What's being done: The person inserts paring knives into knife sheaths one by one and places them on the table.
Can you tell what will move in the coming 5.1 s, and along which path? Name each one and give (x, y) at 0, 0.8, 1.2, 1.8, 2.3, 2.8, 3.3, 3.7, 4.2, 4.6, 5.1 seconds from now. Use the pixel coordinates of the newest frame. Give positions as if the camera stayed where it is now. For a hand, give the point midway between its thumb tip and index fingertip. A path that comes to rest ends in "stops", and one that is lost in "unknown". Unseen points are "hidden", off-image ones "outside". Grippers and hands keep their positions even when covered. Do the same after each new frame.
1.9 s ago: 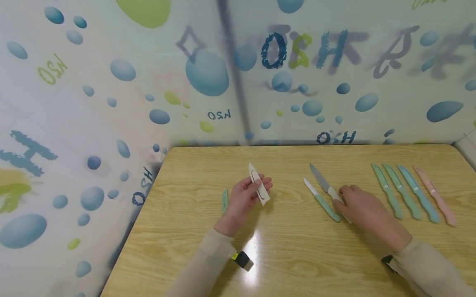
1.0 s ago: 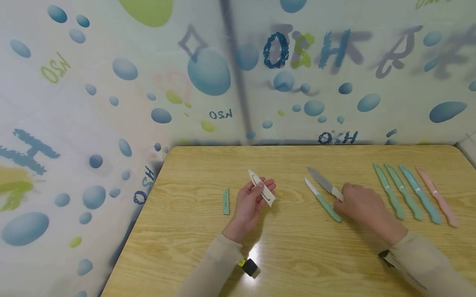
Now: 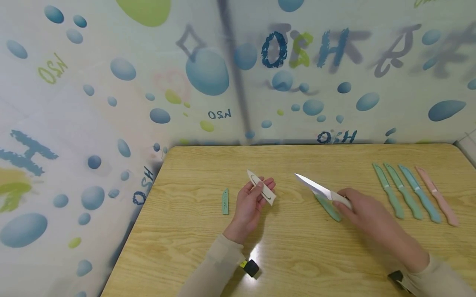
cream knife sheath: (263, 188) (259, 187) (261, 188) (263, 188) (267, 189) (271, 190) (273, 191) stops
cream-handled paring knife: (332, 196) (321, 211) (319, 213) (317, 213) (315, 213) (311, 212) (311, 211) (310, 209) (307, 209) (306, 206) (304, 205)
left hand: (258, 180) (254, 179) (256, 179) (257, 180) (262, 181) (266, 183) (268, 183) stops
right hand: (331, 200) (320, 215) (318, 217) (317, 217) (315, 217) (312, 216) (310, 215) (309, 214) (307, 211) (306, 210) (303, 208)

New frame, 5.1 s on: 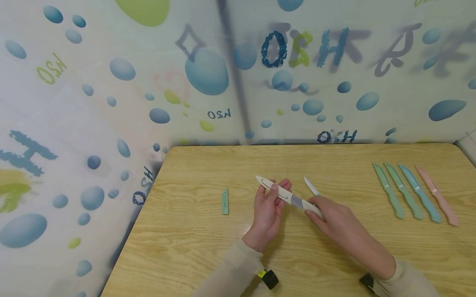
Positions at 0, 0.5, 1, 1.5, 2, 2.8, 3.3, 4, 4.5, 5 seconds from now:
cream knife sheath: (275, 190) (277, 190) (278, 190) (279, 191) (280, 191) (288, 192) (315, 178) (357, 172) (362, 173) (362, 174)
cream-handled paring knife: (303, 205) (302, 203) (301, 203) (301, 202) (301, 202) (309, 205) (333, 196) (367, 190) stops
left hand: (271, 182) (272, 182) (274, 184) (275, 184) (276, 185) (285, 185) (277, 183) (259, 182) (256, 183) (251, 183)
right hand: (303, 208) (302, 206) (300, 206) (300, 206) (299, 205) (309, 209) (333, 201) (364, 201) stops

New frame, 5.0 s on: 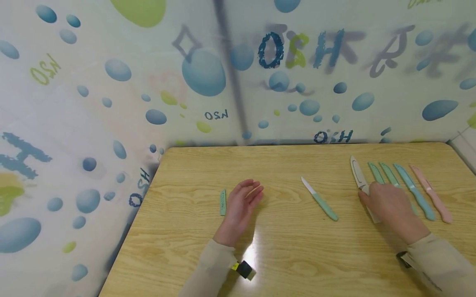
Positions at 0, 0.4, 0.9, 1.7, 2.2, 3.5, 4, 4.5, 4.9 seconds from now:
small green knife sheath: (223, 203) (223, 203) (223, 203) (223, 203) (223, 203) (237, 191) (247, 192) (256, 193) (259, 194)
left hand: (248, 184) (242, 181) (228, 176) (224, 189) (221, 195) (233, 183) (244, 184) (252, 185) (255, 186)
right hand: (363, 199) (363, 198) (355, 189) (341, 195) (340, 197) (335, 199) (322, 199) (318, 203) (317, 203)

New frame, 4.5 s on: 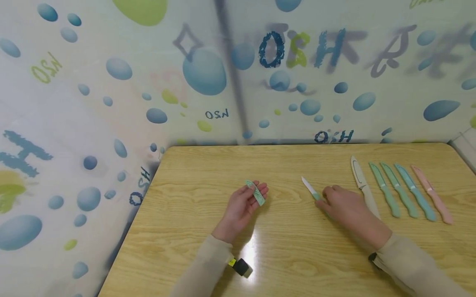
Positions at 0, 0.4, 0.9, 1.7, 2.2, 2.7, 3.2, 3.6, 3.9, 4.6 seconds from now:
small green knife sheath: (256, 193) (259, 194) (260, 194) (264, 193) (266, 193) (268, 194) (271, 195) (272, 194) stops
green paring knife with white blade: (318, 198) (319, 198) (323, 199) (325, 197) (321, 205) (315, 211) (312, 212) (311, 213) (309, 212) (307, 212)
left hand: (253, 185) (255, 185) (256, 185) (259, 185) (261, 185) (263, 187) (264, 187) (266, 188) stops
right hand: (318, 203) (317, 203) (321, 204) (320, 200) (315, 206) (308, 212) (306, 213) (304, 214) stops

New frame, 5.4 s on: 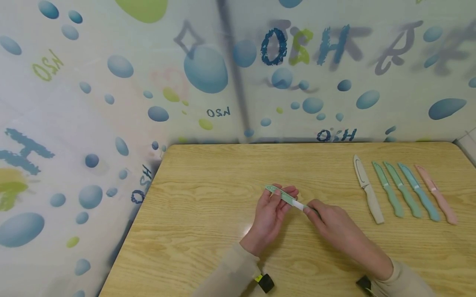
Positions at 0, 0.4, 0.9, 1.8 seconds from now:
small green knife sheath: (281, 194) (283, 195) (286, 197) (296, 195)

